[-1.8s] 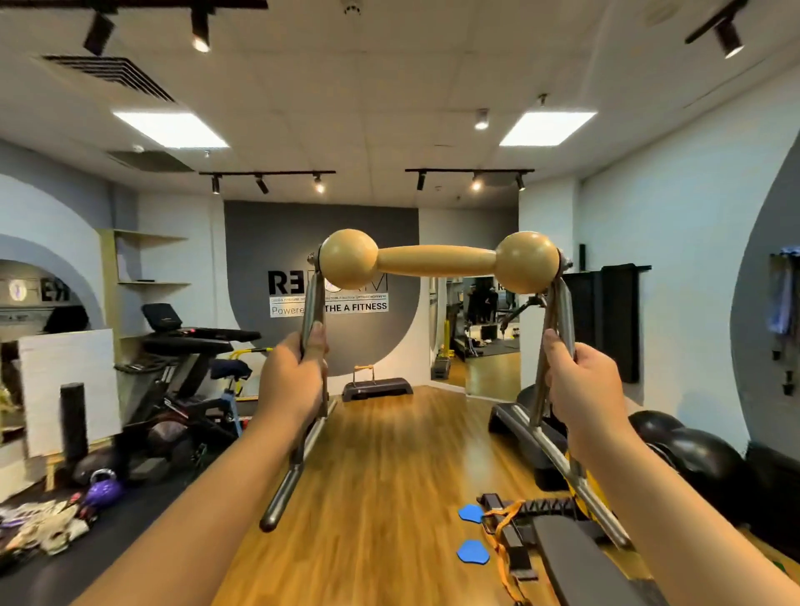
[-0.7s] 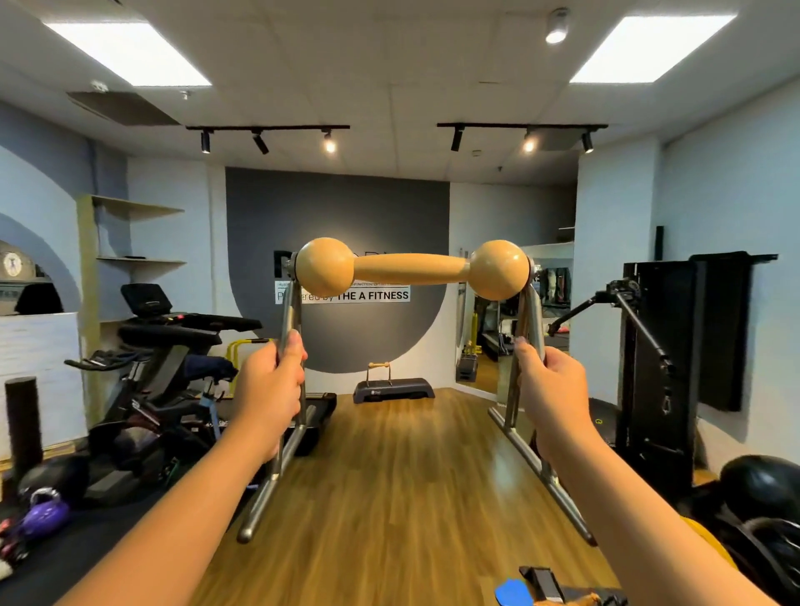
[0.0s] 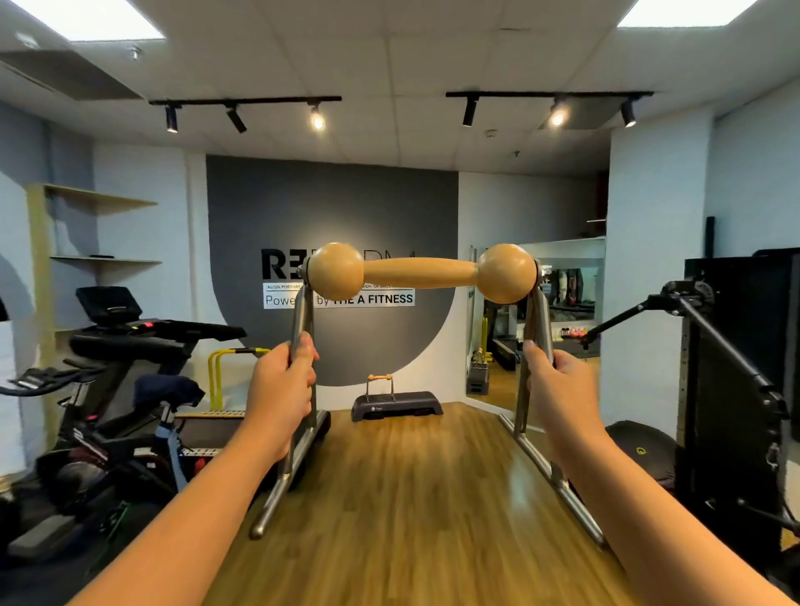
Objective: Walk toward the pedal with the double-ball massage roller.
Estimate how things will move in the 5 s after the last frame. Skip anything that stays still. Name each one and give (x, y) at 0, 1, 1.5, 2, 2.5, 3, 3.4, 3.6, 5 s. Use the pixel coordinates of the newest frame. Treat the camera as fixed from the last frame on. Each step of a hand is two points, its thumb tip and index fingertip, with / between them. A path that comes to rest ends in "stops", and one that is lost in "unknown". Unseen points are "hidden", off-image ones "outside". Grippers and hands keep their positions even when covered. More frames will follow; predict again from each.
wooden double-ball massage roller on metal frame: (420, 272) (411, 272) (426, 272) (428, 278) (427, 282) (428, 279) (426, 276) (425, 276) (414, 308)
left hand: (305, 328)/(319, 354) (367, 293)/(371, 303) (393, 289)/(396, 298) (402, 293)/(404, 299) (405, 293)/(407, 299) (412, 290)/(412, 295) (410, 287)/(411, 291) (409, 285)/(410, 289) (402, 313)/(404, 314)
right hand: (525, 334)/(519, 364) (448, 299)/(445, 310) (457, 291)/(454, 300) (453, 293)/(451, 301) (448, 295)/(446, 300) (448, 289)/(447, 294) (443, 286)/(444, 291) (441, 286)/(442, 290) (427, 312)/(427, 314)

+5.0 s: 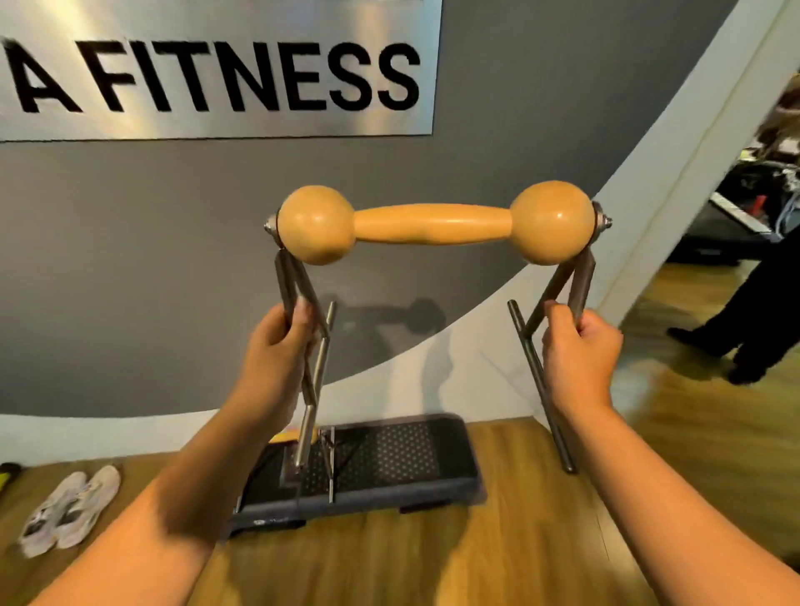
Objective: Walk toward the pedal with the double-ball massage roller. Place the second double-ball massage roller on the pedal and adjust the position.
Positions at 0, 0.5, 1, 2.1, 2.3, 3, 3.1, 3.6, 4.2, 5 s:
wooden double-ball massage roller on metal frame: (432, 225) (411, 300) (417, 362) (402, 424) (401, 422) (402, 424) (402, 423) (398, 413) (398, 413) (405, 423)
left hand: (305, 302)/(315, 324) (352, 341)/(347, 353) (362, 390)/(364, 395) (361, 442)/(359, 444) (361, 440)/(359, 443) (366, 438)/(365, 436) (365, 441)/(361, 435) (341, 446)/(328, 437) (305, 436)/(298, 398) (292, 449)/(291, 440)
right hand: (553, 303)/(551, 335) (487, 335)/(490, 349) (462, 381)/(465, 391) (438, 435)/(438, 438) (437, 431)/(438, 435) (432, 434)/(435, 436) (430, 436)/(438, 434) (396, 423)/(403, 418) (385, 424)/(390, 385) (390, 433)/(392, 420)

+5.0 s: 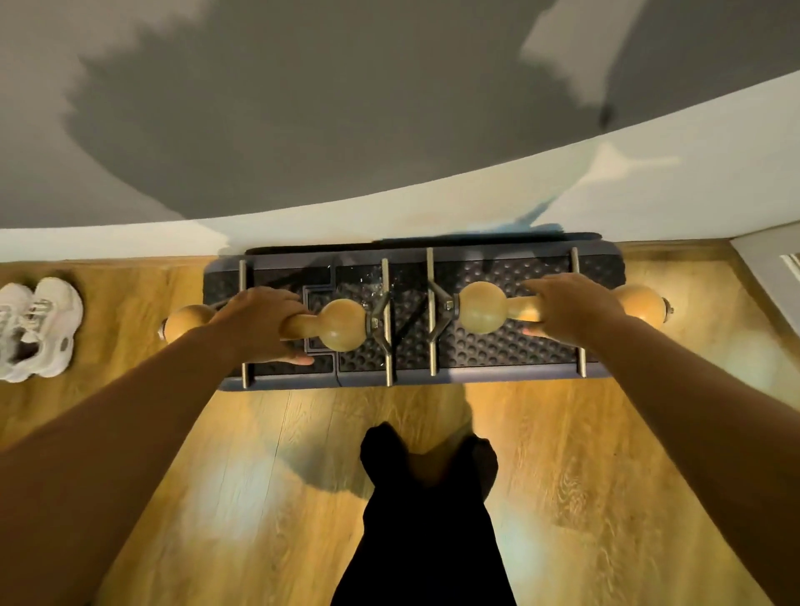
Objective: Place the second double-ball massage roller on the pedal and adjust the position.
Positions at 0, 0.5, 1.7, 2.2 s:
wooden double-ball massage roller on metal frame: (266, 326) (268, 325) (311, 308) (310, 308)
left hand: (315, 359)/(311, 331) (317, 338)/(308, 336) (349, 319)/(341, 319) (349, 318)/(341, 317)
right hand: (521, 330)/(523, 293) (542, 329)/(532, 315) (523, 320)/(518, 307) (525, 319)/(516, 306)

